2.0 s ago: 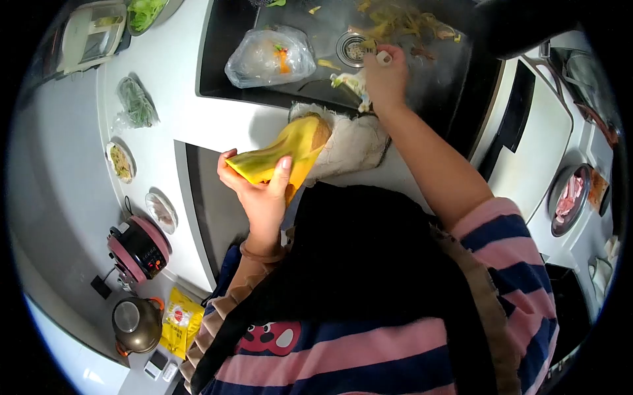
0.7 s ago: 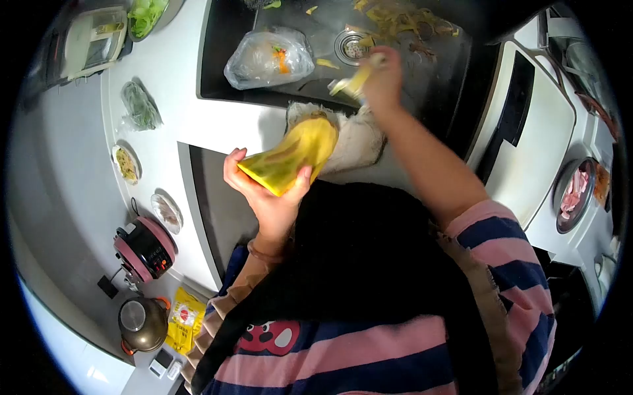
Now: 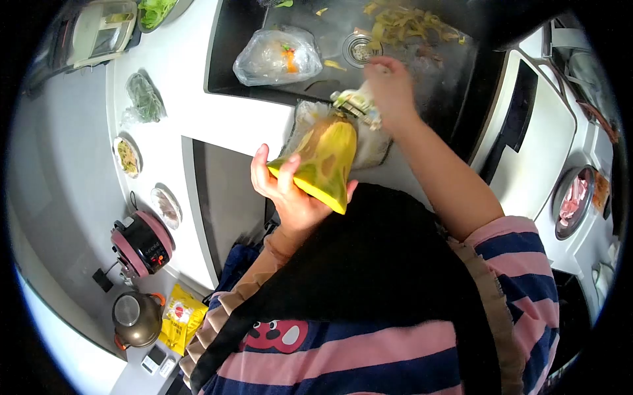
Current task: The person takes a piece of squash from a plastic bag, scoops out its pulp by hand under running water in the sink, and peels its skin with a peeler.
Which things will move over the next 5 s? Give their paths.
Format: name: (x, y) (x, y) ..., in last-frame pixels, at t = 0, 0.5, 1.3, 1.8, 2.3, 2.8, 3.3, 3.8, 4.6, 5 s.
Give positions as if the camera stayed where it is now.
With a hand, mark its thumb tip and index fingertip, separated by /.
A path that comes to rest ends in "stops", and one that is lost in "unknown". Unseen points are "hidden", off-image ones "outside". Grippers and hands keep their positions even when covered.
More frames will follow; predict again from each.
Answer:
yellow squash piece: (319, 163) (334, 159) (338, 150) (337, 148) (341, 148) (328, 135) (304, 154) (303, 166) (309, 167) (314, 168)
white vegetable peeler: (362, 102) (362, 101) (357, 95) (388, 88) (359, 104) (352, 104) (339, 127) (344, 129) (338, 99) (382, 81)
left hand: (352, 183)/(293, 155) (363, 190)/(357, 186) (362, 192)/(381, 193) (360, 197)/(378, 196) (369, 202)/(388, 202) (335, 177)/(370, 175) (277, 156)/(296, 139) (327, 195)/(280, 143) (337, 215)/(300, 157) (327, 216)/(300, 163)
right hand: (371, 65)/(379, 59) (365, 68)/(376, 54) (354, 67)/(363, 56) (379, 70)/(389, 59) (353, 87)/(358, 78) (340, 80)/(338, 82) (344, 90)/(347, 84) (348, 87)/(347, 82) (337, 79)/(345, 70) (383, 51)/(391, 48)

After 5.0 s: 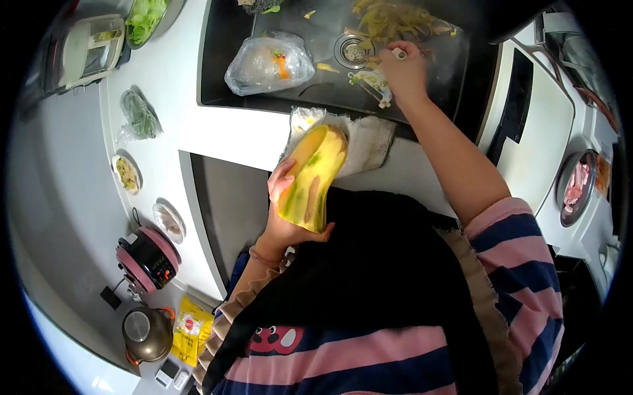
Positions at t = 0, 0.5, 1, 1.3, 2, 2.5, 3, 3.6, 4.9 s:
yellow squash piece: (313, 176) (309, 160) (320, 168) (324, 167) (314, 156) (328, 152) (329, 152) (325, 151) (306, 177)
white vegetable peeler: (376, 81) (370, 81) (341, 106) (346, 101) (372, 82) (364, 93) (360, 92) (398, 96) (300, 112)
left hand: (330, 223)/(298, 172) (326, 211)/(283, 153) (346, 210)/(301, 165) (347, 210)/(300, 171) (337, 209)/(288, 151) (337, 217)/(317, 171) (346, 207)/(332, 176) (335, 200)/(317, 154) (299, 192)/(296, 149)
right hand: (374, 50)/(383, 47) (365, 60)/(371, 51) (327, 81)/(327, 72) (328, 77)/(332, 68) (362, 55)/(366, 55) (357, 64)/(357, 60) (354, 66)/(360, 59) (388, 65)/(391, 58) (292, 82)/(301, 68)

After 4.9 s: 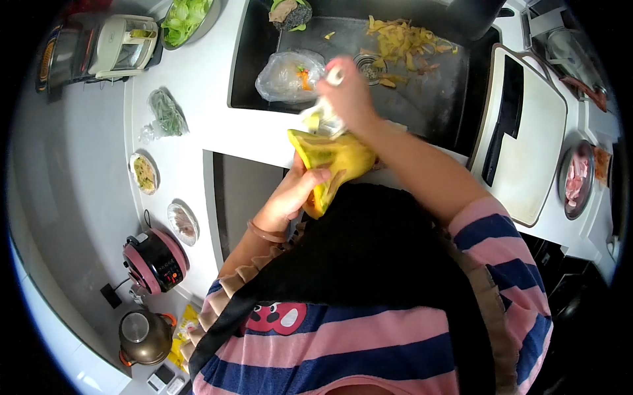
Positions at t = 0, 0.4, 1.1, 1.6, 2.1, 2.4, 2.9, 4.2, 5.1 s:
yellow squash piece: (331, 163) (340, 164) (390, 98) (422, 59) (404, 72) (404, 80) (427, 88) (425, 86) (420, 78)
white vegetable peeler: (326, 111) (325, 104) (485, 44) (499, 55) (432, 61) (405, 41) (459, 69) (465, 58) (498, 24)
left hand: (326, 172)/(322, 142) (332, 176)/(330, 146) (338, 69)/(394, 76) (374, 36)/(431, 41) (375, 52)/(409, 59) (382, 55)/(407, 65) (430, 57)/(445, 65) (399, 67)/(425, 80) (383, 62)/(421, 66)
right hand: (321, 84)/(328, 74) (322, 81)/(328, 70) (483, 6)/outside (493, 20)/(502, 13) (425, 18)/(430, 13) (417, 9)/(418, 3) (486, 44)/(484, 36) (462, 48)/(475, 55) (498, 15)/(500, 21)

